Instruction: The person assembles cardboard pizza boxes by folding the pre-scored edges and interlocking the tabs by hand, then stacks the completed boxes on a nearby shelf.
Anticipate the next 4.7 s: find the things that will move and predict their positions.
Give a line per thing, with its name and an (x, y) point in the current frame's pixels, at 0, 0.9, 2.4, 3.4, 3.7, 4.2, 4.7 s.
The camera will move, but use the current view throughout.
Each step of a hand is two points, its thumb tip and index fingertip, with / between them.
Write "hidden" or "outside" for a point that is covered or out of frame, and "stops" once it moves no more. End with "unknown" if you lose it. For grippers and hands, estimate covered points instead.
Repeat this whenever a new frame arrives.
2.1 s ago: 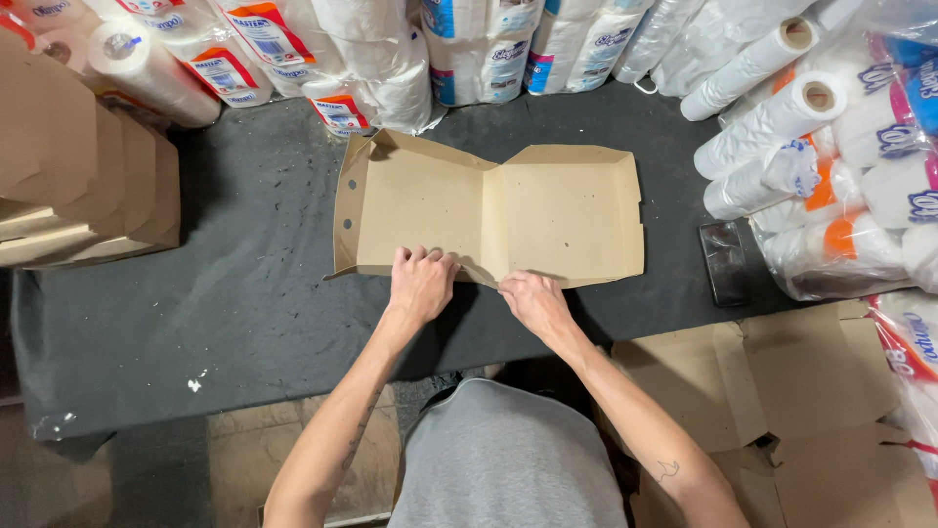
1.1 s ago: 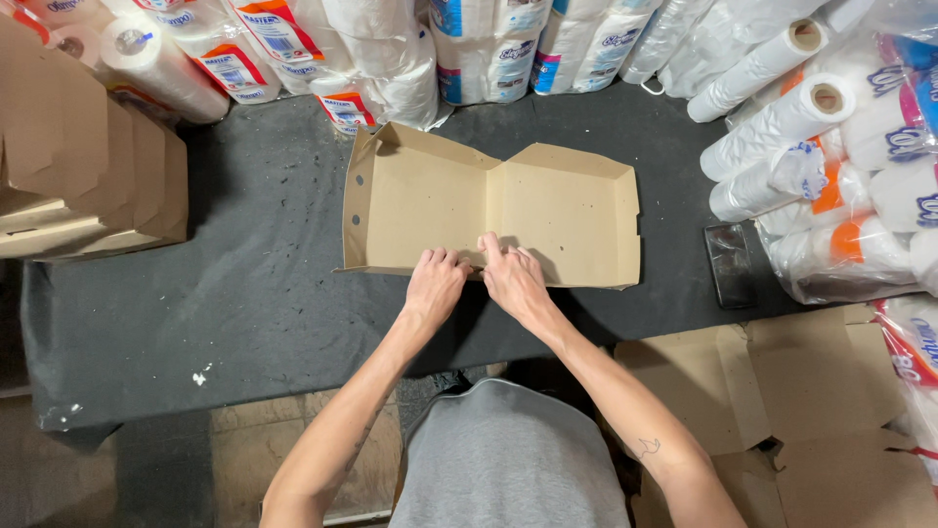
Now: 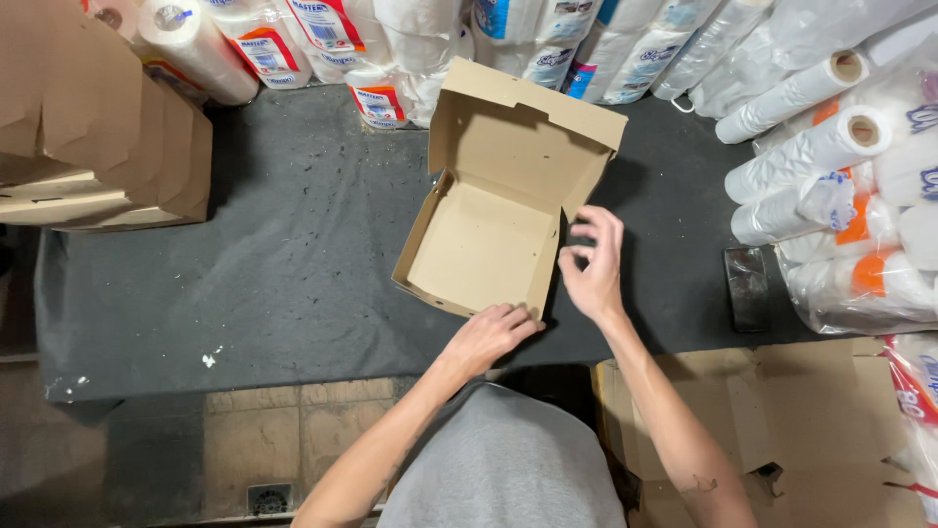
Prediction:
brown cardboard pizza box: (501, 198) (508, 180) (511, 194) (443, 270) (309, 241) outside hidden
left hand: (500, 343)/(528, 329) (405, 290)/(412, 287) (450, 320)/(454, 305) (369, 333)/(350, 308) (260, 333)/(237, 313) outside (117, 186)/(123, 214)
right hand: (563, 256)/(575, 214) (528, 311)/(526, 307) (579, 200)/(584, 172) (493, 320)/(508, 286) (432, 346)/(427, 307) (463, 361)/(452, 353) (546, 406)/(542, 401)

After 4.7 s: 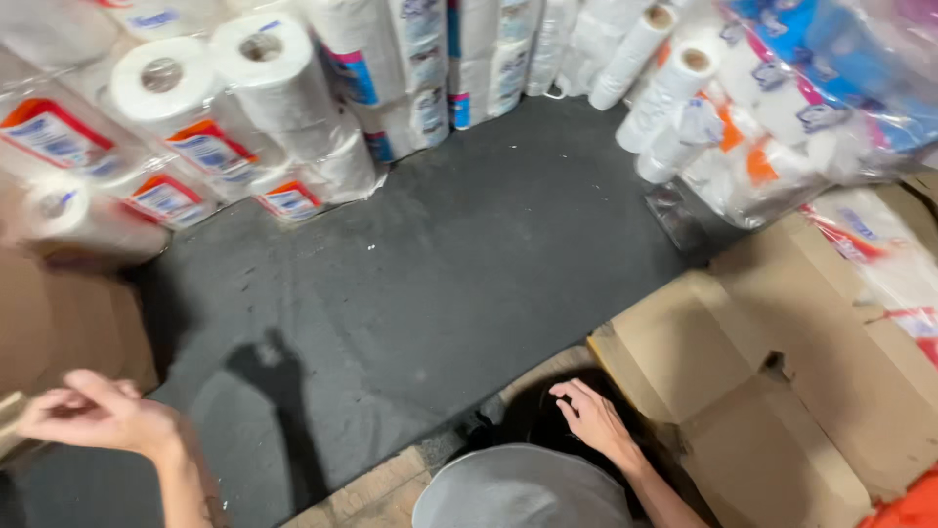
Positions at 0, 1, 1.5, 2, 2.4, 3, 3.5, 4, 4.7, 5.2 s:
brown cardboard pizza box: (696, 415) (768, 414) (774, 413) (820, 396) (849, 287) (410, 285) (442, 274) (440, 253) (453, 249) (460, 246)
left hand: (60, 382)/(76, 406) (628, 442)/(651, 393) (623, 429)/(647, 393) (636, 442)/(644, 404) (557, 461)/(554, 443) (465, 430)/(469, 417) (478, 358)/(472, 314) (459, 326)/(462, 322) (483, 346)/(459, 320) (411, 400)/(401, 383)
right hand: (558, 397)/(553, 394) (654, 401)/(647, 404) (668, 402)/(654, 394) (823, 441)/(826, 425) (870, 415)/(859, 396) (425, 356)/(378, 356) (503, 352)/(480, 308) (510, 295)/(508, 296) (514, 282)/(519, 289) (454, 342)/(449, 337)

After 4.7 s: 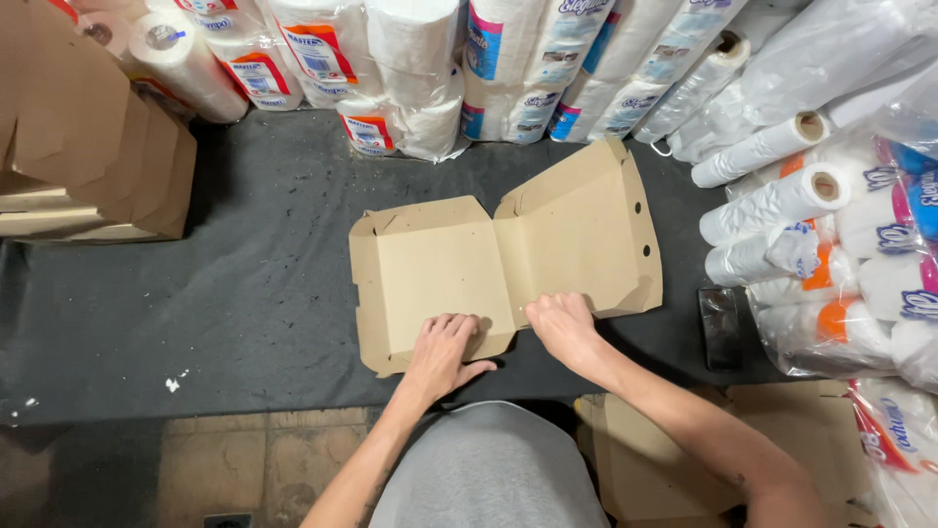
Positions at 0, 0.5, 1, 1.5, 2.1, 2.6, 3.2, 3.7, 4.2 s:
brown cardboard pizza box: (506, 267) (521, 267) (521, 268) (524, 273) (538, 247) (565, 263) (549, 260) (536, 248) (547, 255)
left hand: (486, 365)/(476, 330) (397, 379)/(395, 360) (417, 353)/(415, 337) (428, 318)/(435, 315) (548, 336)/(542, 333) (552, 336)/(547, 335) (513, 336)/(525, 318) (540, 332)/(531, 327) (540, 329)/(529, 328)
right hand: (544, 319)/(544, 328) (462, 347)/(458, 340) (462, 342)/(458, 344) (562, 345)/(560, 350) (583, 395)/(599, 381) (579, 379)/(591, 359) (598, 395)/(606, 370) (593, 385)/(606, 355) (606, 390)/(608, 361)

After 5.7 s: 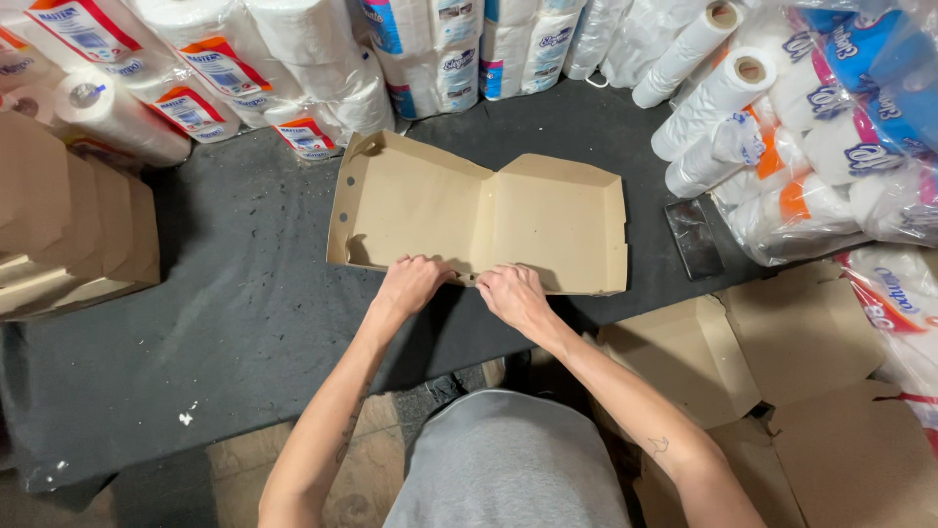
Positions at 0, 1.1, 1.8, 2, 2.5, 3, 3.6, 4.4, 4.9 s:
brown cardboard pizza box: (484, 220) (464, 224) (438, 204) (436, 202) (434, 197) (445, 208) (465, 270) (377, 300) (117, 383)
left hand: (448, 274)/(444, 279) (350, 328)/(356, 317) (361, 337)/(370, 325) (350, 334)/(357, 328) (386, 325)/(384, 318) (410, 344)/(412, 341) (395, 337)/(392, 320) (327, 365)/(311, 356) (72, 452)/(81, 456)
right hand: (481, 286)/(482, 289) (526, 263)/(539, 256) (506, 347)/(501, 332) (504, 326)/(508, 327) (485, 322)/(476, 310) (504, 250)/(508, 221) (534, 258)/(531, 240) (429, 348)/(440, 294) (382, 402)/(364, 403)

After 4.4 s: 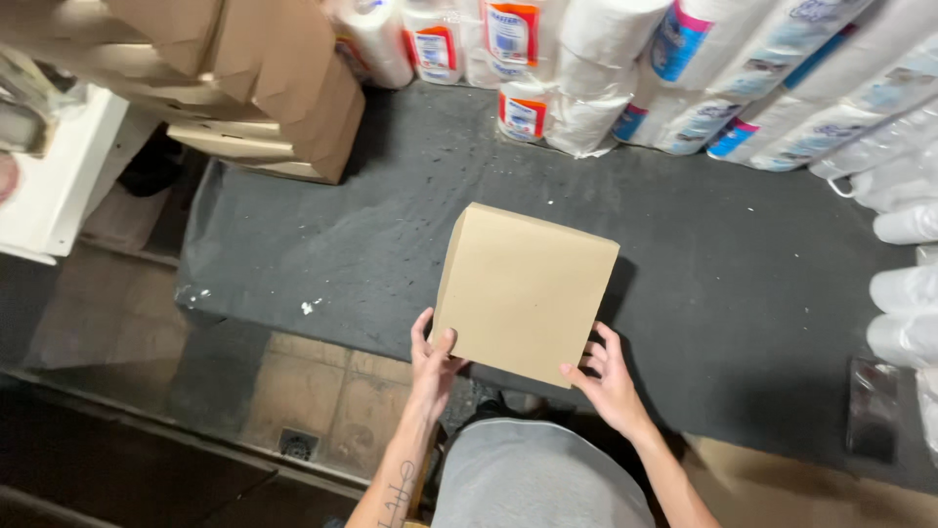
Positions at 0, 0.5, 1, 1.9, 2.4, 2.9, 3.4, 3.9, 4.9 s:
brown cardboard pizza box: (528, 296) (282, 251) (253, 226) hidden hidden hidden (260, 221) stops
brown cardboard pizza box: (777, 491) (777, 491) (777, 491) outside outside outside outside (609, 288) (644, 279)
left hand: (459, 332)/(440, 312) (233, 291)/(232, 295) (228, 267)/(200, 271) outside outside outside (586, 518)/(600, 496) (535, 393)/(535, 382) (600, 342)/(608, 327)
right hand: (561, 369)/(588, 322) (487, 391)/(470, 382) (505, 404)/(496, 389) outside outside outside outside (547, 347)/(527, 310) (642, 354)/(641, 350)

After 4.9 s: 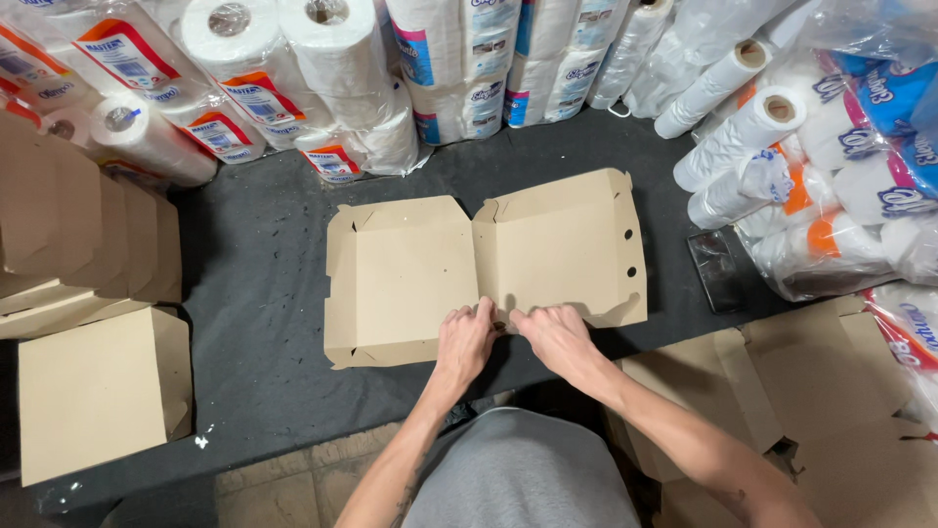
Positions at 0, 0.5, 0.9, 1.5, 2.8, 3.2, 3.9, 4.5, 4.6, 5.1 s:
brown cardboard pizza box: (487, 271) (485, 258) (493, 249) (489, 252) (487, 256) (487, 277) (546, 251) (548, 246) (546, 250) (532, 263)
left hand: (492, 336)/(490, 321) (504, 357)/(483, 321) (400, 374)/(402, 366) (419, 358)/(419, 353) (421, 352)/(412, 342) (418, 336)/(427, 328) (530, 318)/(522, 316) (531, 322)/(528, 316) (516, 338)/(524, 310) (474, 327)/(469, 327)
right hand: (527, 329)/(525, 326) (540, 302)/(537, 314) (471, 346)/(465, 333) (464, 331)/(466, 331) (472, 340)/(471, 349) (552, 311)/(558, 324) (608, 366)/(609, 362) (596, 349)/(593, 329) (607, 352)/(605, 330) (517, 341)/(517, 322)

